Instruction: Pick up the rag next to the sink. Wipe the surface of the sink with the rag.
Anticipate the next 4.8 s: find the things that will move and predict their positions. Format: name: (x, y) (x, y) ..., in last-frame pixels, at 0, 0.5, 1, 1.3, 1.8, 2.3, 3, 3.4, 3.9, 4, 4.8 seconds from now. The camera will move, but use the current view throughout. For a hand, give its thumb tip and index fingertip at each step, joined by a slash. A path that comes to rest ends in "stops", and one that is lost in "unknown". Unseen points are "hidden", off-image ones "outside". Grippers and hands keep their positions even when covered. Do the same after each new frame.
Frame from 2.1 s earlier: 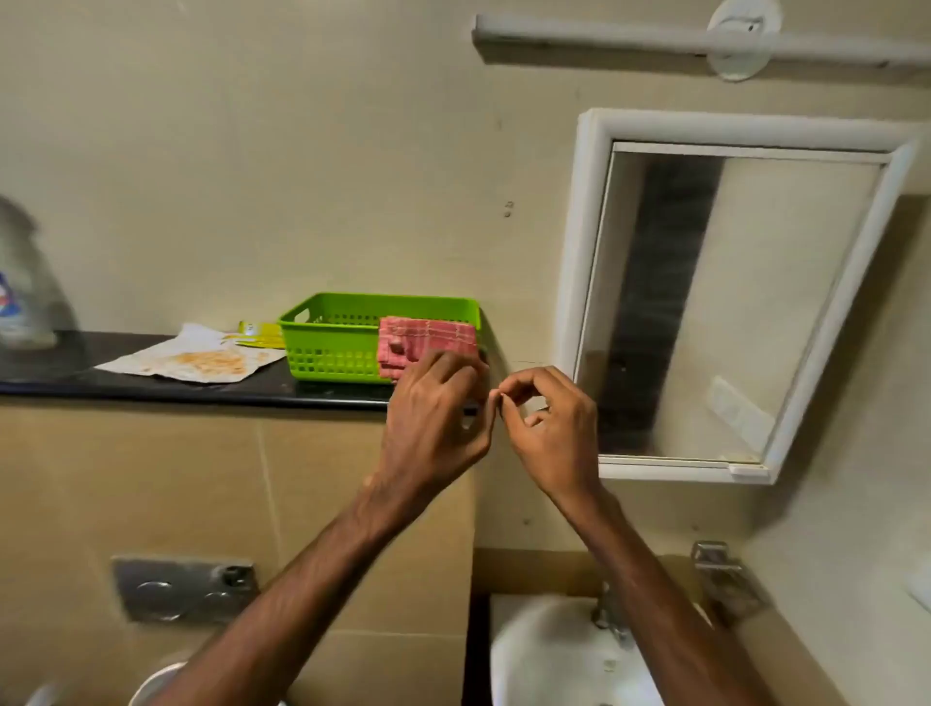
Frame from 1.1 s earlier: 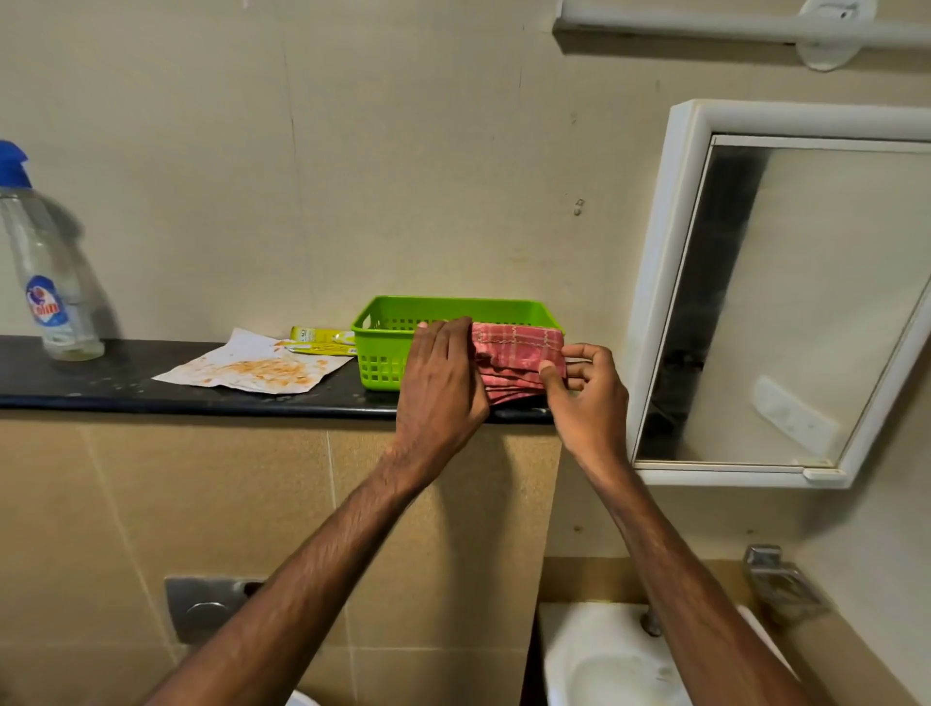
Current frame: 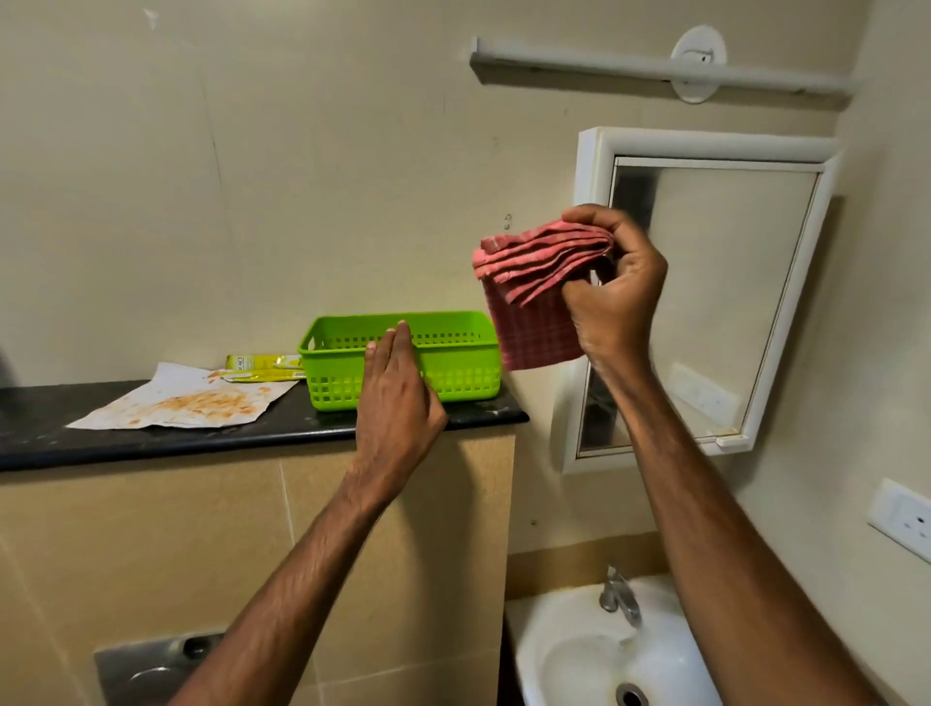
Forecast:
red checked rag: (538, 288) (567, 432) (584, 597) (570, 612) (571, 616) (589, 636) (595, 667) (576, 592) (544, 632) (543, 632) (564, 609)
left hand: (420, 386)/(396, 326) (570, 456)/(528, 378) (579, 518)/(585, 555) (556, 533)/(564, 571) (558, 581)/(541, 563) (579, 655)/(573, 602) (576, 640)/(566, 639) (531, 673)/(517, 639) (533, 664)/(527, 646) (531, 672)/(529, 651) (532, 653)/(522, 626)
right hand: (564, 276)/(565, 224) (596, 428)/(585, 399) (602, 527)/(590, 554) (592, 586)/(579, 594) (587, 591)/(599, 584) (585, 644)/(591, 633) (593, 679)/(586, 657) (576, 600)/(575, 581) (534, 664)/(535, 624) (532, 667)/(533, 618) (563, 622)/(555, 597)

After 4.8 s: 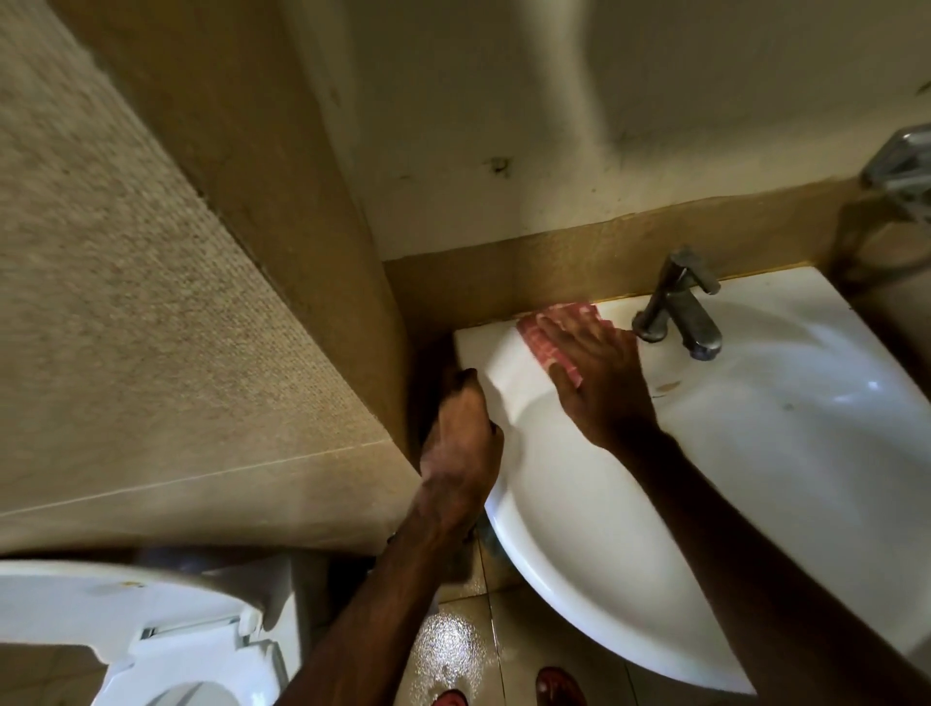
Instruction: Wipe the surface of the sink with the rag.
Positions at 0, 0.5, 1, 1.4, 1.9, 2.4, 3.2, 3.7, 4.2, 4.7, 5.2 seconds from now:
red checked rag: (561, 339) (546, 345) (596, 359) (601, 355) (590, 350) (577, 345) (514, 400) (492, 408) (481, 402) (492, 400) (517, 567)
left hand: (487, 412)/(477, 368) (474, 397)/(477, 369) (461, 388)/(467, 370) (471, 400)/(473, 366) (475, 408)/(480, 374) (475, 413)/(478, 375) (470, 455)/(465, 408) (464, 480)/(474, 447) (467, 486)/(463, 441) (452, 420)/(446, 398) (462, 458)/(483, 425)
right hand: (558, 357)/(549, 319) (534, 364)/(519, 329) (585, 374)/(579, 336) (595, 376)/(579, 334) (578, 370)/(573, 323) (564, 361)/(551, 325) (525, 426)/(500, 382) (499, 434)/(466, 421) (495, 435)/(464, 419) (460, 447)/(450, 410) (525, 598)/(506, 517)

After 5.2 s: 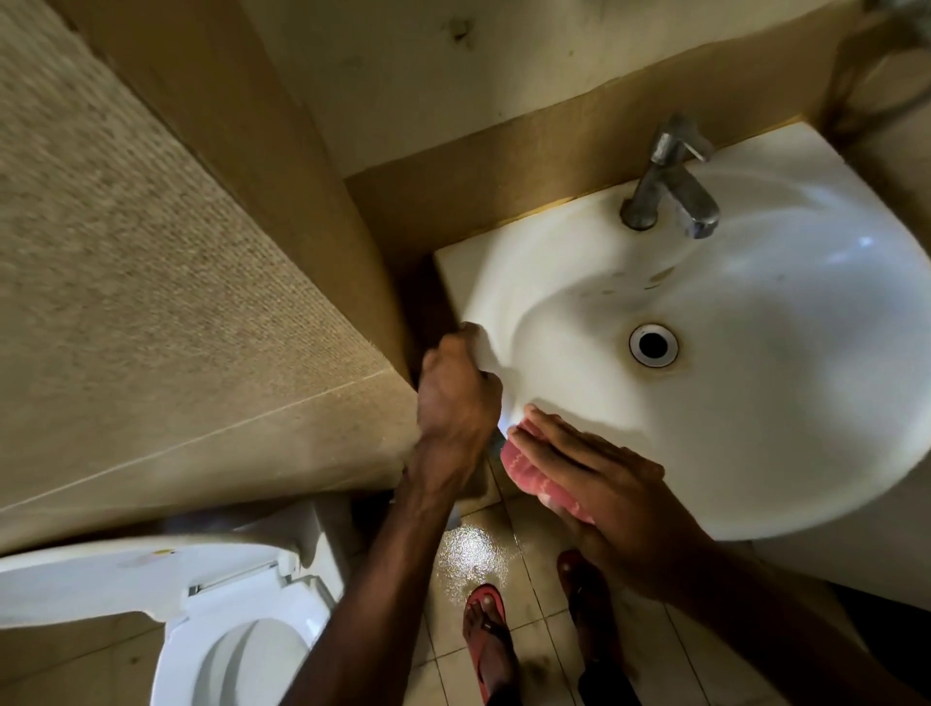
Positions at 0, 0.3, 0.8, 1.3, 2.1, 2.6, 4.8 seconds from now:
red checked rag: (538, 469) (505, 390) (542, 454) (518, 315) (542, 311) (531, 334) (512, 393)
left hand: (468, 378)/(483, 342) (489, 328)/(491, 335) (476, 348)/(471, 317) (475, 345)/(475, 325) (491, 315)/(496, 274) (501, 309)/(501, 281) (500, 318)/(490, 295)
right hand: (549, 495)/(520, 426) (497, 414)/(488, 379) (535, 475)/(548, 399) (505, 326)/(522, 311) (534, 330)/(522, 327) (522, 341)/(517, 339) (468, 417)/(468, 405)

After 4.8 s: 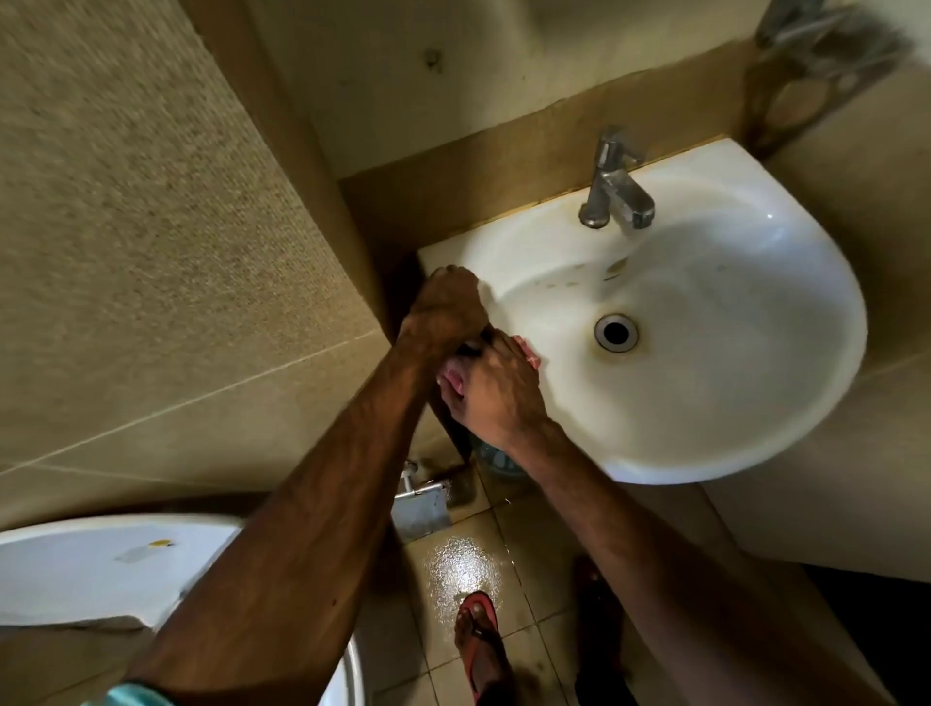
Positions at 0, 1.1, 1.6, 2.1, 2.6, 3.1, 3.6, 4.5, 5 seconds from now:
red checked rag: (487, 367) (486, 401) (571, 461) (523, 423) (581, 450) (581, 432) (561, 368) (619, 447) (613, 451)
left hand: (475, 304)/(466, 285) (464, 347)/(466, 351) (475, 389)/(471, 336) (487, 381)/(470, 325) (475, 385)/(470, 326) (471, 381)/(466, 323) (485, 382)/(471, 323) stops
right hand: (449, 390)/(448, 379) (465, 420)/(459, 399) (570, 489)/(540, 456) (511, 400)/(501, 368) (573, 447)/(573, 438) (582, 436)/(548, 412) (561, 379)/(549, 351) (627, 443)/(595, 434) (594, 506)/(556, 439)

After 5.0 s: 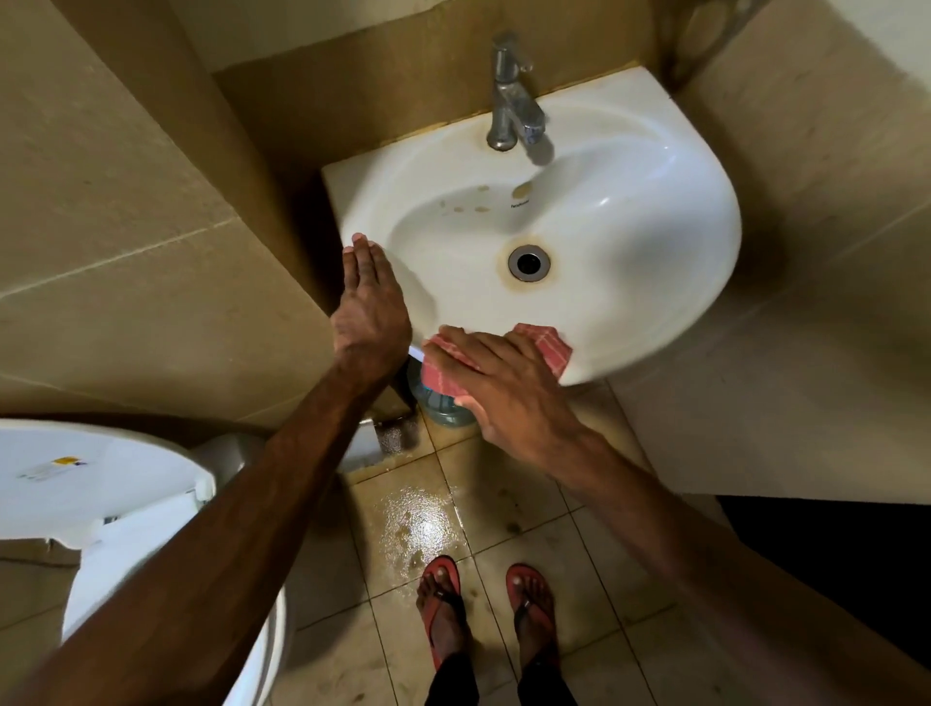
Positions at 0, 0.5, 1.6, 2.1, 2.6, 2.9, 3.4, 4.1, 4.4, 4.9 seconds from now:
red checked rag: (495, 360) (569, 360) (588, 310) (616, 308) (598, 358) (550, 367) (656, 339) (635, 287) (665, 311) (671, 301)
left hand: (378, 297)/(364, 238) (383, 304)/(366, 241) (485, 329)/(481, 319) (486, 329)/(480, 318) (483, 330)/(477, 319) (477, 330)/(472, 333) (482, 335)/(472, 326) (564, 342)/(550, 346) (565, 344)/(553, 341) (573, 338)/(559, 315)
right hand: (477, 412)/(439, 346) (548, 357)/(547, 363) (544, 326)/(555, 311) (560, 313)/(583, 323) (570, 406)/(550, 355) (524, 406)/(493, 362) (637, 377)/(606, 346) (581, 311)/(588, 276) (630, 346)/(615, 329) (614, 308)/(633, 307)

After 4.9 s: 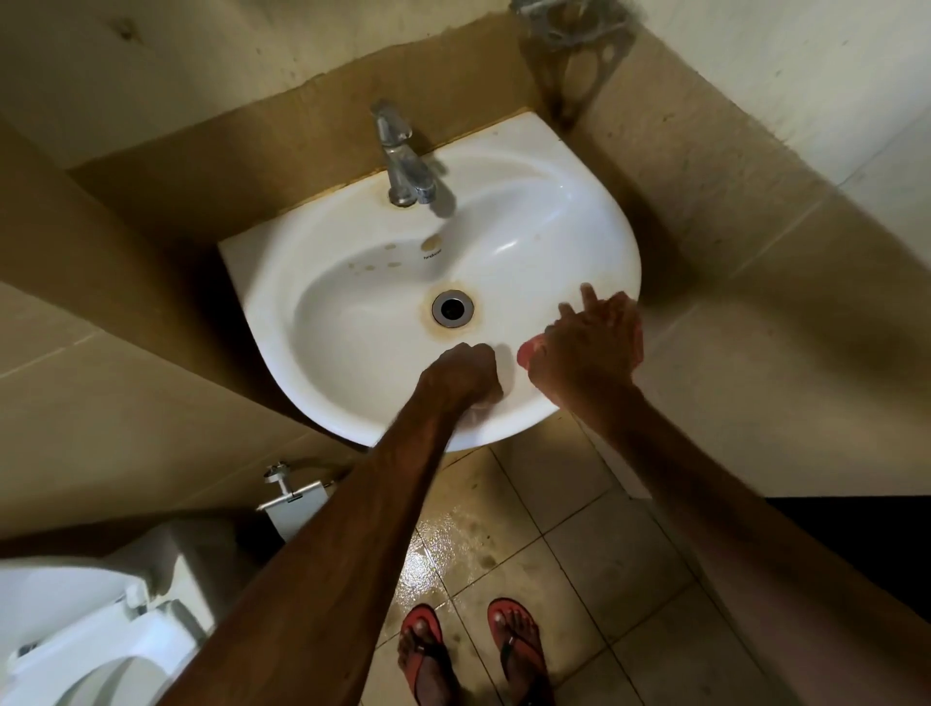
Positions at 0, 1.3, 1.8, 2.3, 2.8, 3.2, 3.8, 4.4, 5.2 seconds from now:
red checked rag: (585, 338) (566, 353) (593, 307) (549, 300) (578, 334) (605, 281) (604, 312) (616, 287) (600, 257)
left hand: (497, 385)/(483, 362) (483, 398)/(479, 381) (488, 383)/(478, 372) (475, 373)/(473, 349) (475, 376)/(473, 364) (522, 355)/(516, 338) (529, 356)/(536, 368) (533, 353)/(547, 341) (513, 361)/(517, 338)
right hand: (532, 352)/(553, 345) (541, 382)/(593, 338) (560, 328)/(580, 291) (525, 331)/(508, 292) (544, 363)/(523, 357) (574, 318)/(565, 300) (568, 361)/(596, 293) (597, 326)/(613, 264) (601, 301)/(583, 270)

